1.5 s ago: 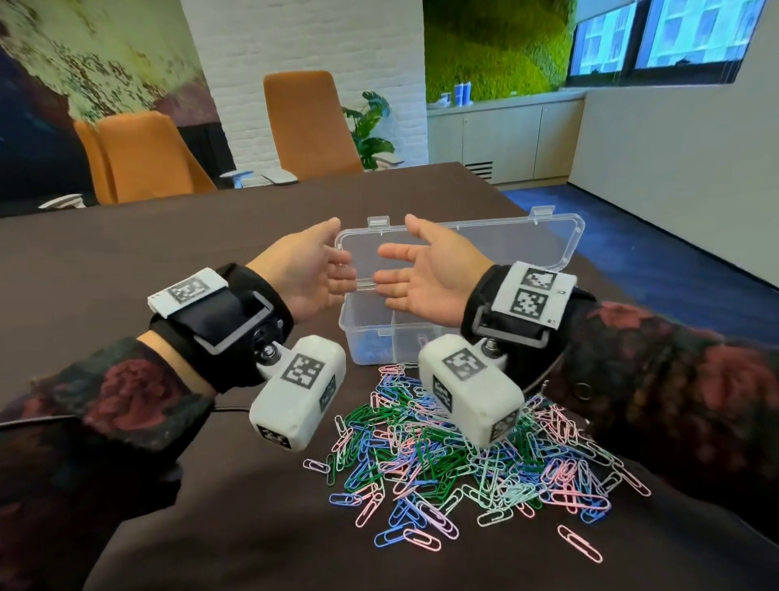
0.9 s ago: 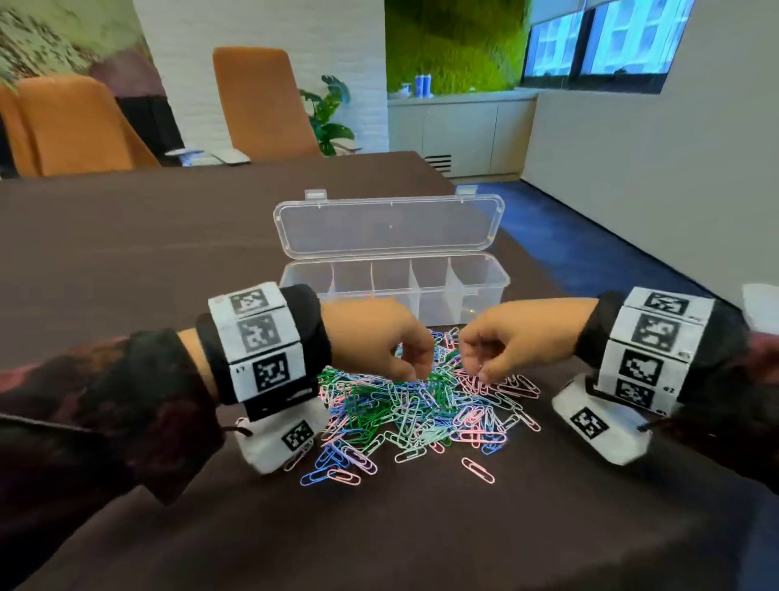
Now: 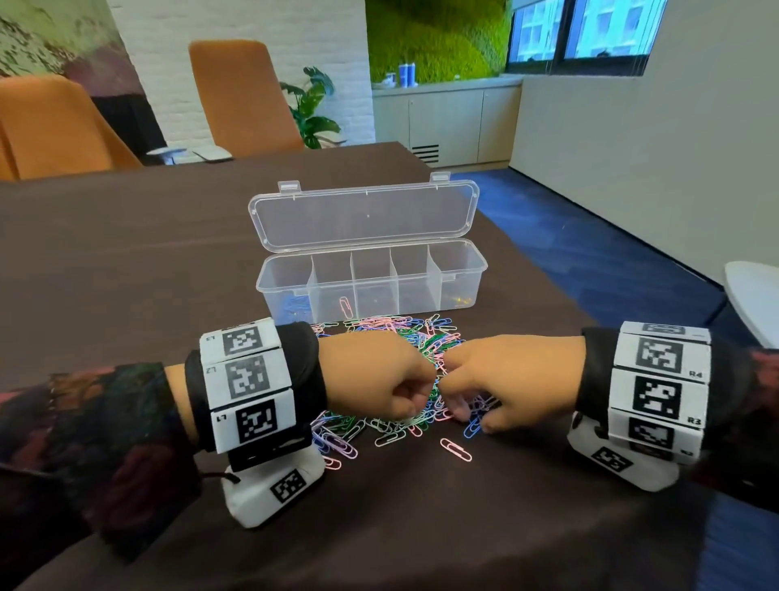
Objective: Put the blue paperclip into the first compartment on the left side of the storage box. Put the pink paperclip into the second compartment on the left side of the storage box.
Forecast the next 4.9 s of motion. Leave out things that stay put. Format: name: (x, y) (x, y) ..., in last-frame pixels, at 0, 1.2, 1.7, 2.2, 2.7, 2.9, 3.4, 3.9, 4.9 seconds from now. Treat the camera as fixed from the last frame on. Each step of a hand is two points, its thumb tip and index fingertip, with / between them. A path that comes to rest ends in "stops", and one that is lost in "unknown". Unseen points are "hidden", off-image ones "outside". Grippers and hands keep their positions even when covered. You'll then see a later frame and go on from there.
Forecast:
blue paperclips: hidden (541, 273) hidden hidden hidden hidden hidden (343, 285) hidden
blue paperclips: hidden hidden (348, 301) hidden hidden hidden hidden (268, 271) hidden
left hand: (417, 402)/(417, 406) (483, 406)/(485, 400) (349, 286)/(344, 282) (294, 333)/(305, 332) (305, 338)/(309, 342) (310, 347)/(314, 335) (314, 321)/(298, 329) (252, 218)/(284, 249) (296, 335)/(321, 323)
right hand: (473, 423)/(453, 412) (528, 256)/(533, 255) (436, 314)/(429, 316) (337, 348)/(332, 345) (351, 349)/(352, 339) (345, 349)/(341, 338) (345, 344)/(354, 337) (331, 266)/(323, 274) (357, 332)/(340, 328)

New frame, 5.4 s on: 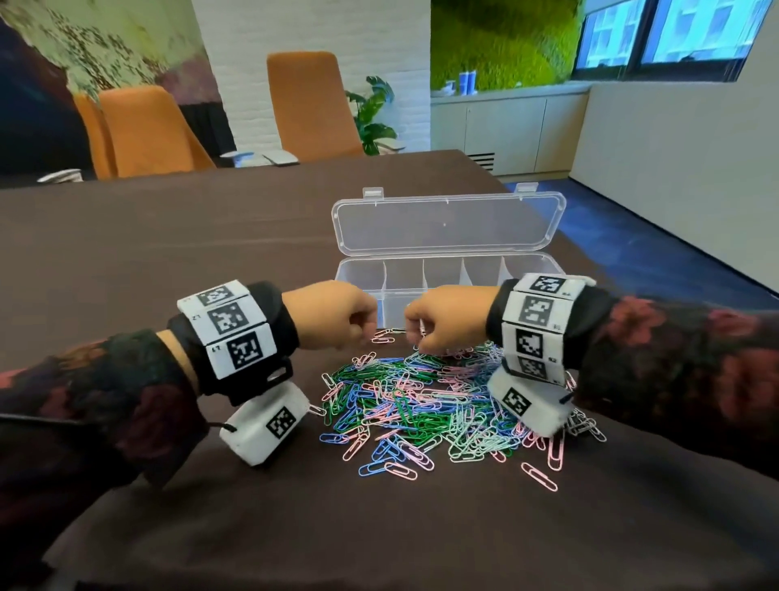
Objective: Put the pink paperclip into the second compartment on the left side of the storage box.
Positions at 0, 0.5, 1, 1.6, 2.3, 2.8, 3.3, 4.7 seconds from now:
left hand: (357, 326)/(371, 335) (365, 375)/(355, 365) (358, 352)/(368, 349) (387, 354)/(389, 350) (380, 341)/(380, 341) (413, 336)/(407, 344) (424, 361)/(406, 360) (421, 296)/(449, 337)
right hand: (417, 340)/(413, 344) (394, 359)/(396, 354) (407, 365)/(411, 355) (436, 359)/(448, 354) (437, 347)/(444, 349) (440, 373)/(444, 363) (467, 328)/(473, 320) (431, 315)/(430, 303)

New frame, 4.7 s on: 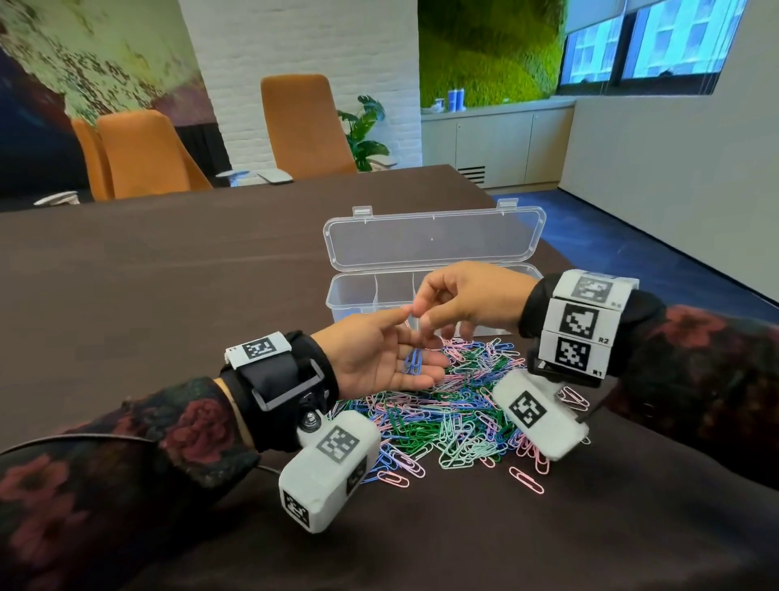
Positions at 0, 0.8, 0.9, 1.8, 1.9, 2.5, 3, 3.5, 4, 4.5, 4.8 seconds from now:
pink paperclips: hidden hidden hidden hidden hidden hidden hidden (486, 359) (478, 418) hidden hidden
left hand: (410, 308)/(438, 347) (388, 275)/(401, 282) (404, 330)/(413, 335) (439, 372)/(452, 368) (438, 371)/(448, 369) (493, 435)/(506, 422) (531, 471)/(524, 457) (483, 366)/(506, 363) (506, 403)/(523, 409) (547, 448)/(545, 453) (534, 459)/(531, 460)
right hand: (420, 327)/(418, 315) (466, 330)/(458, 328) (464, 353)/(450, 345) (497, 359)/(490, 358) (498, 368)/(488, 362) (531, 444)/(510, 426) (540, 388)/(517, 388) (547, 373)/(527, 365) (527, 425)/(539, 416) (558, 373)/(541, 375) (559, 430)/(547, 424)

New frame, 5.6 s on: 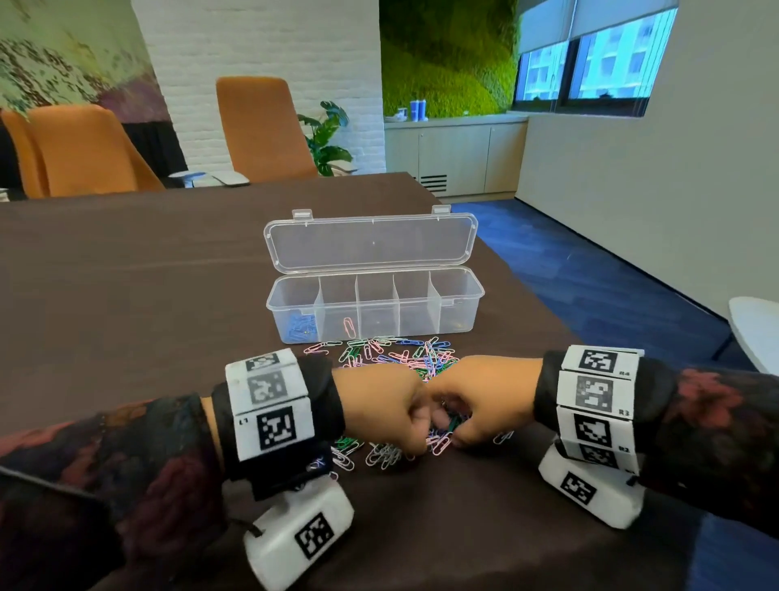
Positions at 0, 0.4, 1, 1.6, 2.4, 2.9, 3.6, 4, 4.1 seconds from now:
pink paperclips: hidden (330, 330) (315, 277) hidden hidden hidden hidden hidden hidden
pink paperclip: hidden hidden hidden hidden hidden hidden (341, 304) (318, 320) (298, 362)
left hand: (419, 433)/(417, 438) (349, 341)/(361, 322) (313, 232)/(336, 260) (218, 243)/(254, 256) (204, 267)/(224, 272) (269, 311)/(268, 318) (263, 393)/(254, 396) (291, 339)/(310, 335) (293, 333)/(315, 343)
right hand: (445, 433)/(431, 422) (436, 442)/(440, 435) (374, 260)/(369, 260) (340, 224)/(326, 240) (294, 376)/(282, 368) (335, 375)/(335, 373) (342, 319)/(351, 320) (316, 328)/(324, 333) (305, 316)/(305, 320)

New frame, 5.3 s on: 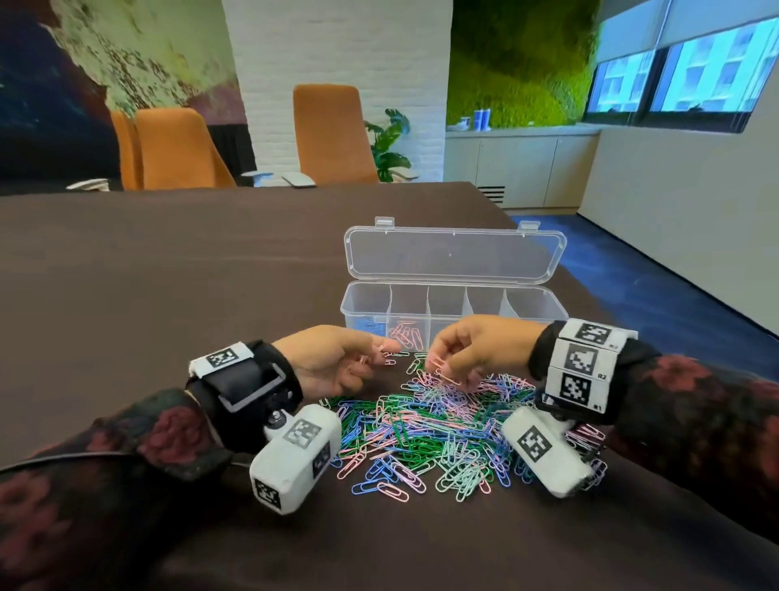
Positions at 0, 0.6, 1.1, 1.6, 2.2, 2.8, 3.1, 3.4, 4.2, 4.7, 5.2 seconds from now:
pink paperclips: (446, 377) (454, 324) (414, 286) hidden hidden hidden hidden hidden hidden hidden hidden
pink paperclips: hidden hidden hidden hidden hidden hidden (398, 362) (413, 359) hidden hidden hidden
pink paperclips: hidden hidden hidden hidden hidden hidden (458, 352) (485, 348) (507, 352) (522, 354) hidden
left hand: (380, 357)/(397, 350) (393, 249)/(419, 281) (370, 234)/(389, 246) (361, 357)/(380, 352) (382, 370)/(407, 375) (396, 389)/(392, 386) (397, 362)/(403, 360) (410, 363)/(409, 360) (422, 354)/(440, 353) (449, 362)/(450, 368) (444, 367)/(455, 370)
right hand: (443, 375)/(431, 370) (454, 331)/(448, 325) (428, 280)/(424, 270) (458, 369)/(443, 359) (467, 360)/(440, 360) (444, 379)/(447, 379) (468, 361)/(462, 353) (483, 355)/(475, 347) (469, 371)/(465, 369) (516, 353)/(528, 346) (508, 357)/(503, 356)

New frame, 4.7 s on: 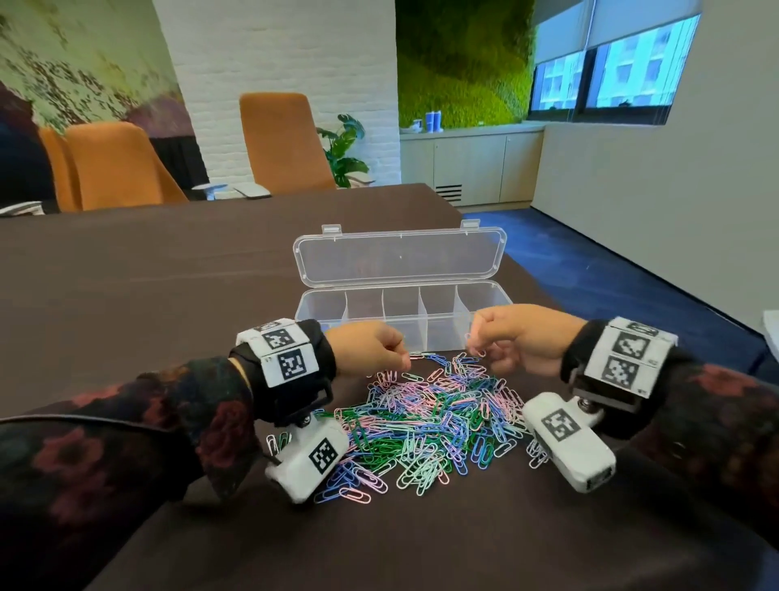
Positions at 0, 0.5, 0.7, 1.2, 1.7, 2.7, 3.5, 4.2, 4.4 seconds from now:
pink paperclips: hidden hidden (396, 365) hidden hidden hidden (410, 354) (383, 360) (380, 365)
pink paperclips: (472, 346) hidden hidden hidden (455, 349) hidden hidden (438, 364) hidden
left hand: (407, 361)/(408, 367) (403, 366)/(414, 369) (400, 370)/(408, 371) (404, 393)/(397, 386) (399, 379)/(401, 378) (438, 406)/(419, 399) (408, 357)/(408, 352) (382, 356)/(394, 352) (373, 368)/(385, 359)
right hand: (468, 346)/(477, 338) (461, 350)/(456, 350) (436, 365)/(421, 361) (440, 385)/(447, 379) (442, 338)/(434, 341) (461, 408)/(461, 408) (437, 367)/(434, 371) (399, 361)/(402, 365) (401, 373)/(402, 376)

